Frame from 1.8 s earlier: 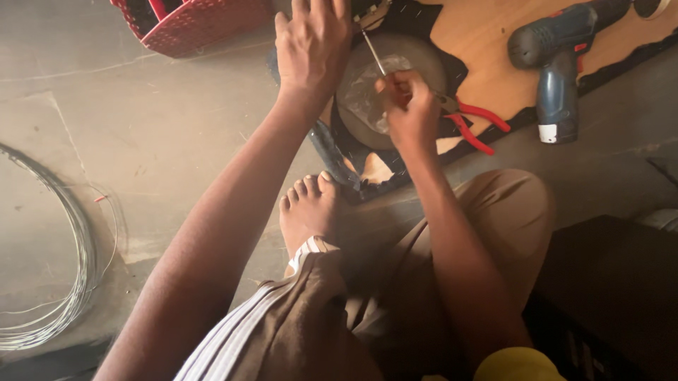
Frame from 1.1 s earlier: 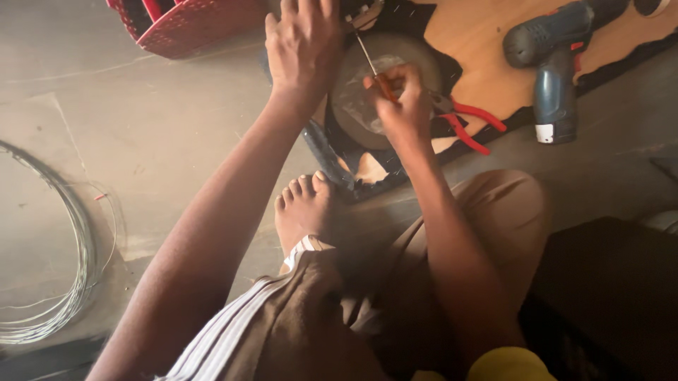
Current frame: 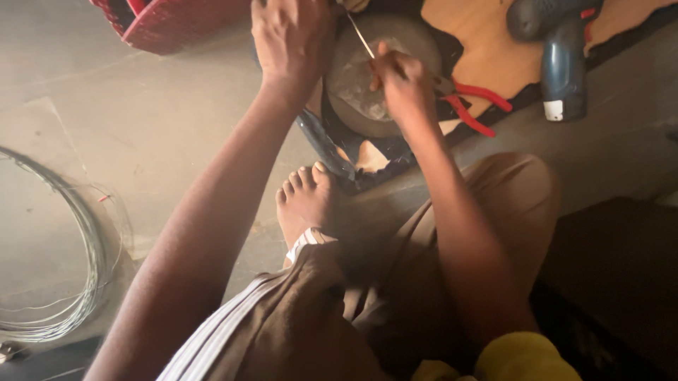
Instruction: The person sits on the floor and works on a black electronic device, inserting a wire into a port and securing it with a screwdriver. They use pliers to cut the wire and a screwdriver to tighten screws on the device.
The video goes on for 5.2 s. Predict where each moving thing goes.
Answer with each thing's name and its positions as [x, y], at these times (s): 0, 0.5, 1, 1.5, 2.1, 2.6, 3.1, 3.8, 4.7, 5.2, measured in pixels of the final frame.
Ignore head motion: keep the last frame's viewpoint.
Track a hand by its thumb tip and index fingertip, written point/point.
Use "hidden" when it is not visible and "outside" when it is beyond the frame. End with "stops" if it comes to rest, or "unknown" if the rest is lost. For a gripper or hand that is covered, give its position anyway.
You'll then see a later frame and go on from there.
orange-handled screwdriver: [376, 61] [374, 58] [370, 55] [377, 55] [378, 52] [369, 56] [387, 48] stops
right hand: [378, 49]/[375, 77] [373, 48]/[373, 73] [373, 56]/[375, 77] [372, 61]/[384, 59] [368, 57]/[380, 50] [359, 61]/[369, 65] [387, 52]/[389, 58] [398, 40]/[396, 59] [380, 49]/[401, 42] [392, 48]/[395, 38]

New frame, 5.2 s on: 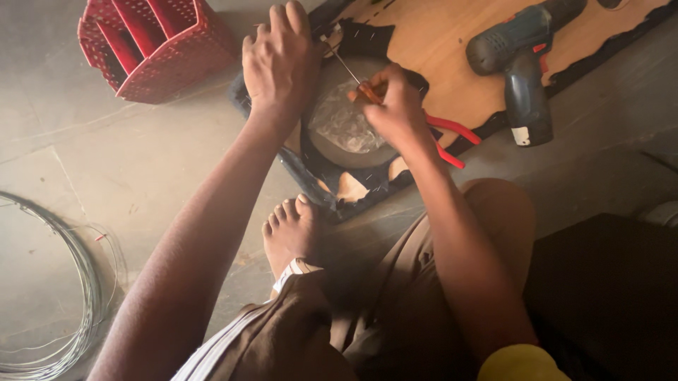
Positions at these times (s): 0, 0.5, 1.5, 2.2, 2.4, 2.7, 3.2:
orange-handled screwdriver: [362, 86] [361, 86] [345, 81] [365, 84] [363, 81] [366, 78] [359, 79]
left hand: [318, 39]/[290, 14] [330, 36]/[288, 15] [311, 43]/[276, 17] [330, 37]/[306, 13] [330, 38]/[308, 22] [330, 34]/[309, 26] [331, 42]/[310, 33]
right hand: [366, 87]/[368, 78] [351, 89]/[368, 87] [346, 82]/[351, 105] [358, 87]/[371, 87] [360, 83]/[367, 86] [371, 68]/[369, 84] [362, 74]/[359, 91]

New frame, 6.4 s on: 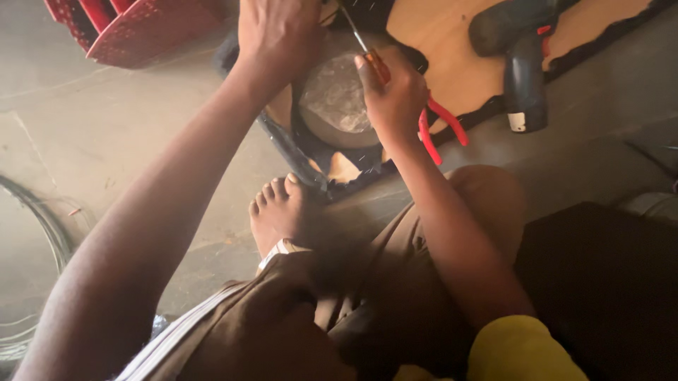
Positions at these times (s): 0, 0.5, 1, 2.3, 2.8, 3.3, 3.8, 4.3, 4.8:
orange-handled screwdriver: [370, 56] [365, 52] [364, 49] [371, 51] [368, 49] [368, 55] [367, 54] [357, 48] [344, 81]
right hand: [360, 59]/[372, 64] [368, 59]/[366, 66] [357, 47]/[370, 58] [358, 53]/[378, 59] [359, 49]/[376, 60] [358, 55]/[376, 61] [354, 52]/[373, 61] [351, 51]/[368, 62] [342, 95]/[344, 82]

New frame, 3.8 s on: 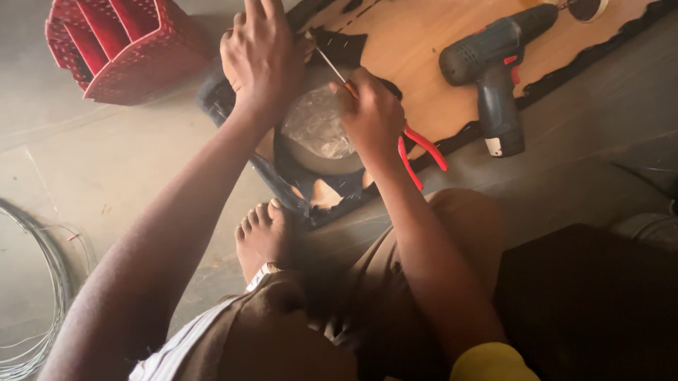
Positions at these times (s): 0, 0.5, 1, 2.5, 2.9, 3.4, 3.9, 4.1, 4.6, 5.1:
orange-handled screwdriver: [347, 86] [339, 80] [327, 110] [305, 123] stops
left hand: [305, 42]/[271, 8] [307, 42]/[280, 19] [249, 90]/[228, 51] [257, 75]/[234, 45] [256, 76]/[232, 47] [258, 80]/[230, 47] [260, 80]/[234, 49] [254, 81]/[229, 41] [253, 78]/[236, 58] [253, 76]/[236, 56]
right hand: [335, 84]/[354, 91] [333, 83]/[351, 92] [326, 124]/[327, 112] [306, 124]/[308, 137] [303, 122]/[312, 130] [300, 126]/[308, 130] [295, 125]/[318, 128] [309, 118]/[313, 126] [300, 127]/[317, 126] [296, 123]/[317, 122]

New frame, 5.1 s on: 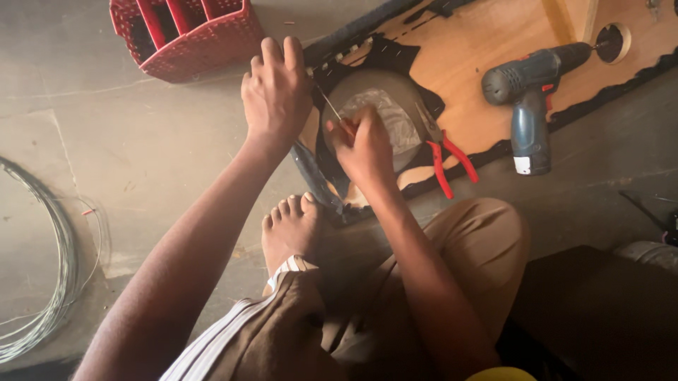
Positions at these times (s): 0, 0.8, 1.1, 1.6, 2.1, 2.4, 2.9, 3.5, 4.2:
orange-handled screwdriver: [342, 122] [347, 117] [347, 117] [348, 120] [348, 117] [353, 116] [347, 112] [354, 112] [362, 110]
left hand: [298, 74]/[289, 52] [309, 68]/[304, 42] [310, 68]/[303, 42] [310, 67]/[303, 38] [310, 61]/[303, 39] [312, 63]/[303, 38] [318, 68]/[302, 39] [314, 66]/[301, 38] [327, 65]/[314, 27]
right hand: [333, 124]/[351, 125] [351, 116]/[345, 132] [356, 117]/[345, 126] [358, 115]/[345, 127] [350, 116]/[348, 121] [347, 117]/[366, 117] [342, 116]/[352, 117] [352, 127]/[357, 114] [360, 108]/[368, 125]

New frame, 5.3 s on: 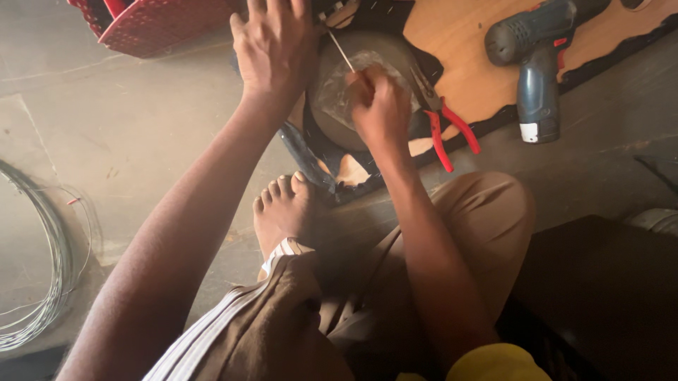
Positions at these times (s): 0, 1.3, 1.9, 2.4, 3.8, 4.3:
right hand: [349, 79]/[362, 83] [350, 75]/[351, 97] [347, 74]/[347, 99] [352, 70]/[347, 86] [351, 84]/[371, 59] [345, 83]/[371, 69]

